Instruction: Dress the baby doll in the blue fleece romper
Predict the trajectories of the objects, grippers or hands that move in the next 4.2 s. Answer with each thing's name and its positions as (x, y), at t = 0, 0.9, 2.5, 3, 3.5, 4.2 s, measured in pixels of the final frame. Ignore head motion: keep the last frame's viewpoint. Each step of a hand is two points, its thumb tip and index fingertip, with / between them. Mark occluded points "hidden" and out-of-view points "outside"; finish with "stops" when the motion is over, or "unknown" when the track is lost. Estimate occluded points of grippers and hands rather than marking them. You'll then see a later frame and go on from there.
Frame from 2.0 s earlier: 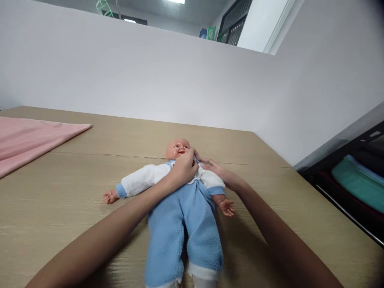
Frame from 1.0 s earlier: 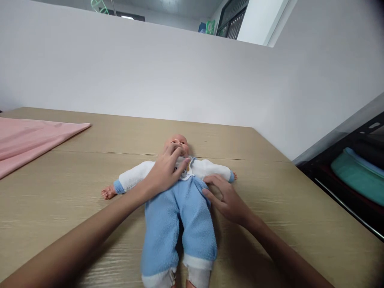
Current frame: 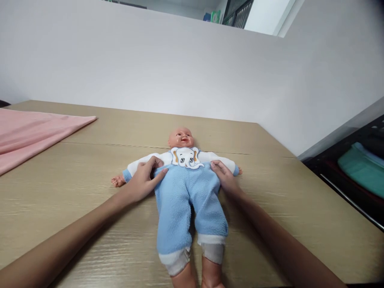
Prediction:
baby doll in white top with blue cuffs: (187, 171) (194, 167) (161, 142) (161, 144) (157, 146) (164, 143)
blue fleece romper: (190, 194) (195, 193) (158, 178) (151, 180) (149, 188) (154, 187)
left hand: (168, 169)/(163, 171) (186, 159)/(185, 148) unknown
right hand: (211, 164)/(208, 168) (227, 147)/(223, 138) (171, 160)/(178, 162) (175, 166)/(178, 166) (174, 164)/(177, 167) (195, 147)/(188, 147)

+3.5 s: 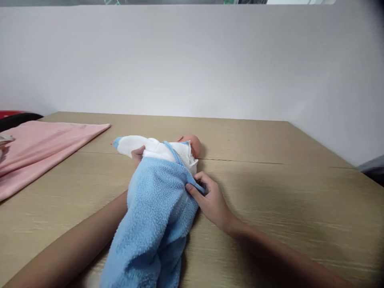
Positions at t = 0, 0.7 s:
baby doll in white top with blue cuffs: (165, 160) (174, 157)
left hand: (148, 141)/(167, 148) (162, 137)/(176, 141)
right hand: (185, 183)/(190, 185) (214, 168)/(203, 163)

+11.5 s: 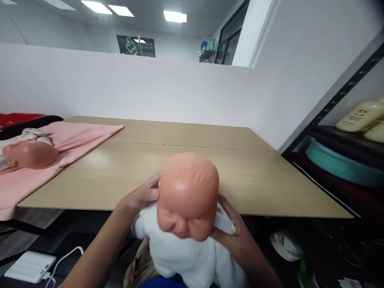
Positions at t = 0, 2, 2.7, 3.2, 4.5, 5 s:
baby doll in white top with blue cuffs: (186, 248) (185, 158) (184, 155) (184, 156) (188, 148) (186, 149)
right hand: (203, 226)/(207, 189) (203, 155)/(204, 150) (202, 161)/(205, 153) (204, 156)/(207, 153) (234, 237)/(233, 232) unknown

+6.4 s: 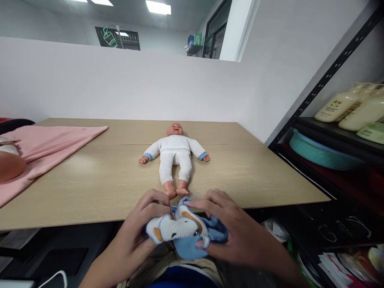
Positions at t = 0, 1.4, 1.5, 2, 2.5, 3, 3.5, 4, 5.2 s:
blue fleece romper: (189, 230) (190, 241) (194, 241) (190, 241) (179, 246) (177, 236) (173, 215) (171, 204) (173, 182)
left hand: (166, 226)/(174, 221) (176, 266)/(185, 227) (179, 252)/(186, 229) (169, 280)/(174, 248) outside/(172, 277) (171, 263)/(180, 226) (160, 204)/(162, 200) (160, 193)/(163, 185) (159, 182)/(159, 176)
right hand: (199, 245)/(185, 206) (191, 233)/(176, 207) (189, 222)/(175, 204) (191, 235)/(172, 207) (199, 274)/(170, 233) (181, 280)/(168, 216) (178, 202)/(173, 188) (175, 191)/(170, 185) (174, 181)/(175, 172)

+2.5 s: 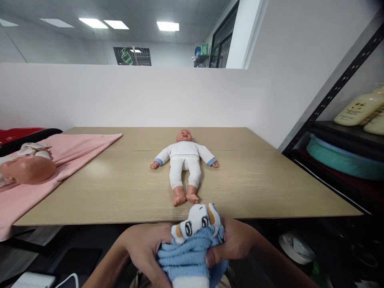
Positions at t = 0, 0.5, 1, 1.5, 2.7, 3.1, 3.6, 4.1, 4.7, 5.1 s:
blue fleece romper: (192, 248) (190, 239) (183, 219) (179, 206) (181, 183) (184, 182) (192, 179) (197, 180) (201, 176) (209, 182)
left hand: outside/(185, 281) (184, 267)/(191, 231) (171, 209)/(172, 206) (170, 198)/(173, 190) (169, 187)/(169, 181) (163, 174)/(166, 176) (192, 178)/(193, 176) (192, 188)/(196, 187) (198, 187)/(202, 190) (206, 200)/(204, 194)
right hand: (211, 280)/(181, 238) (193, 287)/(179, 221) (188, 208)/(182, 193) (185, 196)/(180, 191) (184, 186)/(185, 178) (196, 178)/(196, 180) (198, 188)/(196, 188) (204, 212)/(200, 206) (204, 199)/(207, 183) (213, 200)/(212, 193)

